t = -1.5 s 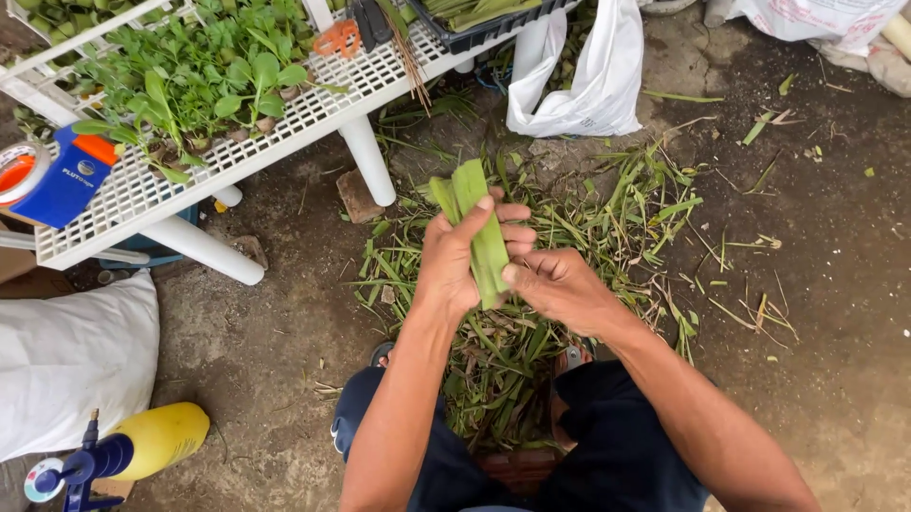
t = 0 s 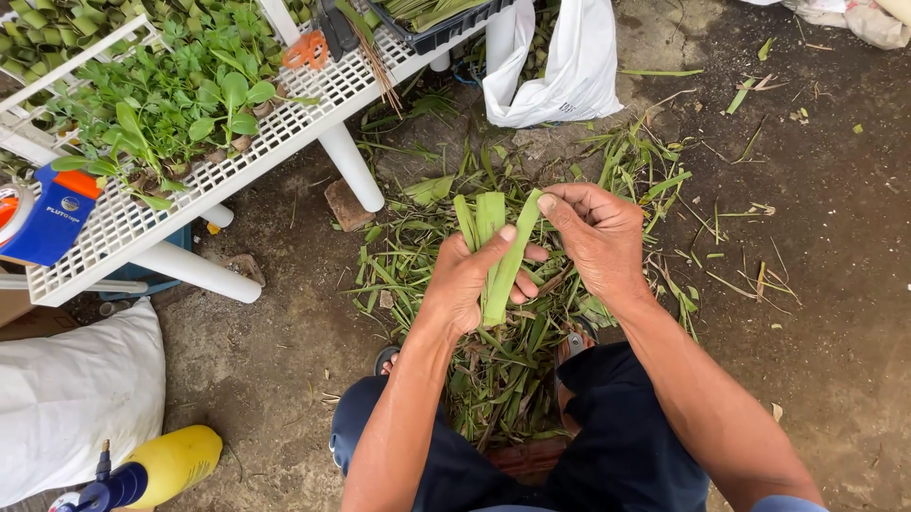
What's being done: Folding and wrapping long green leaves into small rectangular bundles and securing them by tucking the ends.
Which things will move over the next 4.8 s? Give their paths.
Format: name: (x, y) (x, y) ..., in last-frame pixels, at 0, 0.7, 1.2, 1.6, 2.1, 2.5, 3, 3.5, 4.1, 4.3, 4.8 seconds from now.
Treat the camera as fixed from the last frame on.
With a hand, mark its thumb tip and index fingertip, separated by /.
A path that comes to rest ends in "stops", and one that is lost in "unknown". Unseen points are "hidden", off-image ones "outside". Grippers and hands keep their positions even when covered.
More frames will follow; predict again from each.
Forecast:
bunch of green leaf strips: (483, 235) (480, 237) (462, 232) (445, 231) (440, 235) (462, 242) (454, 243) (455, 240) (464, 241) (462, 241) (436, 236)
single green leaf strip: (512, 256) (525, 247) (509, 237) (501, 215) (487, 241) (515, 232) (507, 225) (512, 232) (520, 231) (521, 233) (496, 226)
left hand: (518, 233)/(527, 240) (527, 248)/(520, 247) (514, 241)/(506, 235) (500, 231)/(495, 217) (487, 233)/(485, 231) (511, 243)/(512, 238) (492, 235)/(479, 201) (493, 227)/(508, 217) (522, 246)/(515, 234) (522, 245)/(517, 234) (494, 230)/(488, 219)
right hand: (545, 198)/(545, 194) (547, 196)/(545, 195) (526, 224)/(522, 230) (524, 227)/(520, 236) (527, 216)/(525, 188) (535, 212)/(523, 203) (517, 229)/(523, 211) (524, 228)/(520, 216) (531, 223)/(528, 215) (531, 229)/(528, 217) (533, 222)/(520, 202)

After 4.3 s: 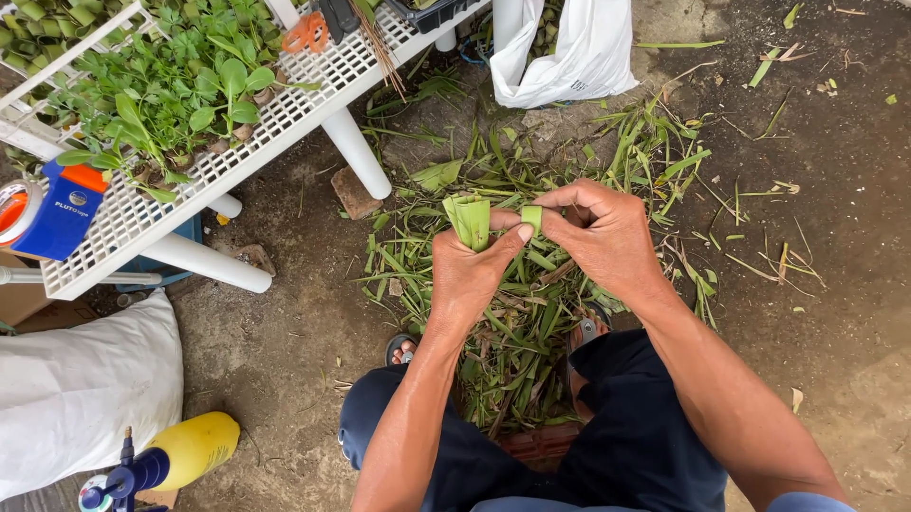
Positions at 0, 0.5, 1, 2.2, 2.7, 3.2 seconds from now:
bunch of green leaf strips: (470, 229) (443, 224) (467, 229) (472, 229) (445, 203) (455, 185)
single green leaf strip: (531, 219) (505, 212) (531, 227) (505, 198) (498, 180) (503, 181)
left hand: (533, 232)/(527, 221) (504, 216)/(497, 205) (526, 234)/(525, 221) (502, 213)/(501, 199) (495, 196)/(491, 181) (498, 194)/(495, 184)
right hand: (542, 214)/(539, 203) (544, 208)/(530, 187) (539, 212)/(524, 216) (520, 220)/(510, 201) (517, 189)/(504, 177) (516, 180)/(507, 171)

